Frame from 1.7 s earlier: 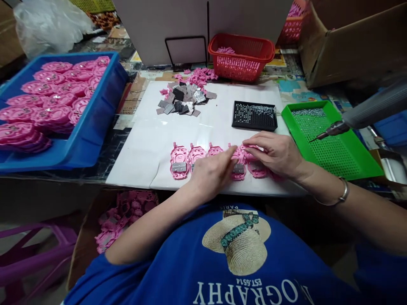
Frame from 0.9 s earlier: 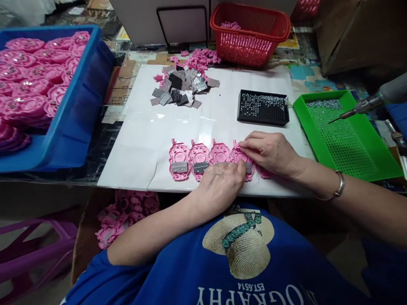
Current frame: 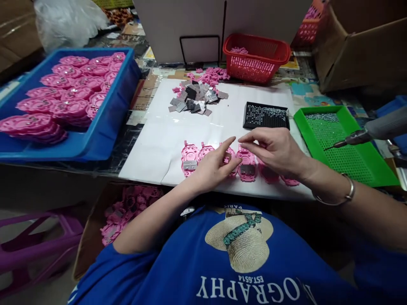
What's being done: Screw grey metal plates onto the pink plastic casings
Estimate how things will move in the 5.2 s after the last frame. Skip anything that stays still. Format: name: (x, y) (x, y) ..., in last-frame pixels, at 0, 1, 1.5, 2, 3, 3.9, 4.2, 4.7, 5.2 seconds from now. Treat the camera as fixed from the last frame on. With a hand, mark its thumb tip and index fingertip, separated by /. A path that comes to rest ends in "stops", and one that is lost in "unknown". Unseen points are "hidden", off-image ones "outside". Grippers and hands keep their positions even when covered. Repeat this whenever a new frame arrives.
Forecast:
left hand: (240, 160)/(237, 139) (224, 155)/(224, 154) (231, 173)/(226, 168) (229, 173)/(227, 169) (213, 154)/(212, 164) (208, 147)/(209, 162) (209, 159)/(213, 160) (207, 173)/(212, 165) (206, 174)/(213, 166)
right hand: (240, 146)/(237, 147) (234, 153)/(227, 150) (228, 149)/(226, 150) unknown

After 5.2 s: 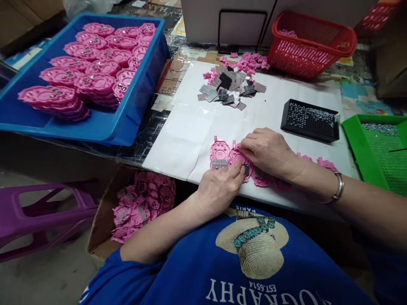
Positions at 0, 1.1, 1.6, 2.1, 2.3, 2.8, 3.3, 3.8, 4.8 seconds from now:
left hand: (237, 176)/(244, 168) (225, 148)/(227, 134) (234, 159)/(226, 147) (220, 148)/(227, 150) (228, 157)/(227, 153) (231, 158)/(223, 138) (217, 141)/(218, 150) (229, 175)/(227, 162) (229, 176)/(226, 162)
right hand: (241, 147)/(246, 152) (227, 167)/(228, 173) (236, 164)/(233, 147) (235, 158)/(232, 153) (235, 159)/(230, 154) (228, 155)/(225, 151) (223, 151)/(219, 148) (222, 146)/(223, 146) (219, 143)/(223, 146)

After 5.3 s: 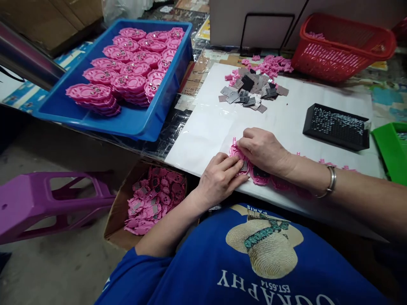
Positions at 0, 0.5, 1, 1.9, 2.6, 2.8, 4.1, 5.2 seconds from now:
black screw tray: (336, 127) (336, 127) (336, 127) (336, 127) (341, 130) (354, 141) (353, 140) (357, 140)
left hand: (248, 178)/(247, 164) (245, 175)/(245, 163) (305, 196)/(316, 187) (336, 207)/(347, 192) (318, 138)/(309, 147) (328, 150)/(321, 153) (336, 159)/(328, 131) (332, 205)/(342, 192)
right hand: (239, 145)/(242, 151) (282, 136)/(271, 134) unknown

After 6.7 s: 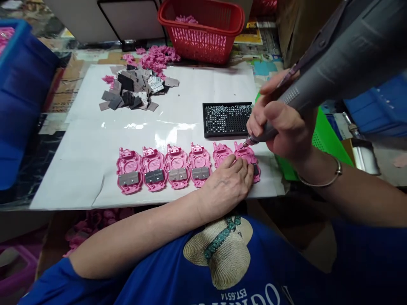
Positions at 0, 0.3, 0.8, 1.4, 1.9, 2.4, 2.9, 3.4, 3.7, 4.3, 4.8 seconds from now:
grey electric screwdriver: (331, 72) (338, 4) (309, 12) (335, 25) (329, 82) (342, 63) (316, 47) (321, 51) (321, 43) (256, 92) (286, 64)
left hand: (246, 177)/(252, 164) (246, 178)/(253, 164) (246, 179)/(252, 165) (246, 178)/(252, 164) (246, 178)/(253, 165) (245, 180)/(253, 166) (231, 182)/(230, 165) (234, 184)/(230, 164) (229, 180)/(230, 165) (227, 178)/(229, 167) (227, 178)/(229, 169)
right hand: (262, 110)/(269, 94) (283, 16)/(291, 9) (254, 40)/(262, 37) (294, 18)/(290, 23) (276, 99)/(281, 83) (295, 78)/(297, 59) (281, 59)/(286, 49) (273, 72)/(280, 64) (286, 46)/(290, 35) (225, 107)/(235, 85) unknown

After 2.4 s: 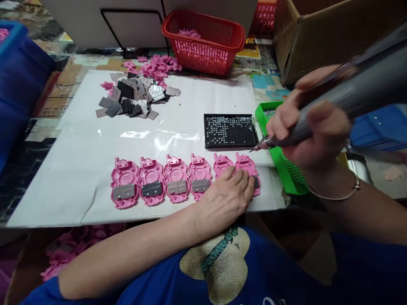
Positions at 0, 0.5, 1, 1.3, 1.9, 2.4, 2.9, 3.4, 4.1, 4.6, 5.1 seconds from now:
grey electric screwdriver: (350, 97) (322, 77) (326, 80) (328, 76) (269, 121) (296, 94) (320, 70) (291, 81) (301, 79) (280, 117) (292, 119)
pink casing with grey plate: (223, 167) (226, 171) (226, 172) (227, 174) stops
left hand: (246, 193)/(253, 179) (232, 196)/(230, 178) (235, 197)/(231, 176) (230, 193)/(231, 177) (228, 191)/(230, 179) (228, 191)/(230, 181) (230, 195)/(233, 177) (228, 198)/(233, 177) (229, 192)/(232, 177) (231, 192)/(230, 179) (226, 188)/(229, 179)
right hand: (304, 106)/(304, 87) (287, 85)/(291, 74) (279, 95)/(284, 86) (295, 76)/(296, 64) (236, 132)/(244, 109) unknown

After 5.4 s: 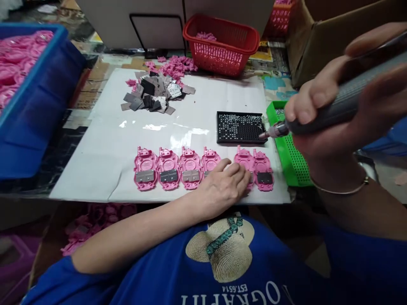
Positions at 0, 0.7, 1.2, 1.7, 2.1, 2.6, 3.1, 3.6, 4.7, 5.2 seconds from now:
grey electric screwdriver: (353, 97) (341, 55) (314, 71) (315, 73) (306, 80) (278, 104) (273, 118) (315, 66) (311, 72) (297, 105)
pink casing with grey plate: (245, 164) (263, 170) stops
pink casing with grey plate: (211, 163) (228, 164) (232, 163) stops
left hand: (245, 182)/(250, 171) (226, 186)/(235, 174) (232, 185)/(241, 173) stops
right hand: (390, 59)/(340, 83) (274, 80)/(277, 72) (268, 90)/(274, 80) (266, 96)/(271, 86) (286, 75)/(287, 68) (246, 119)/(254, 102) (241, 131)/(248, 128) (280, 73)/(285, 63) (267, 83)/(273, 75) (267, 118)/(269, 101)

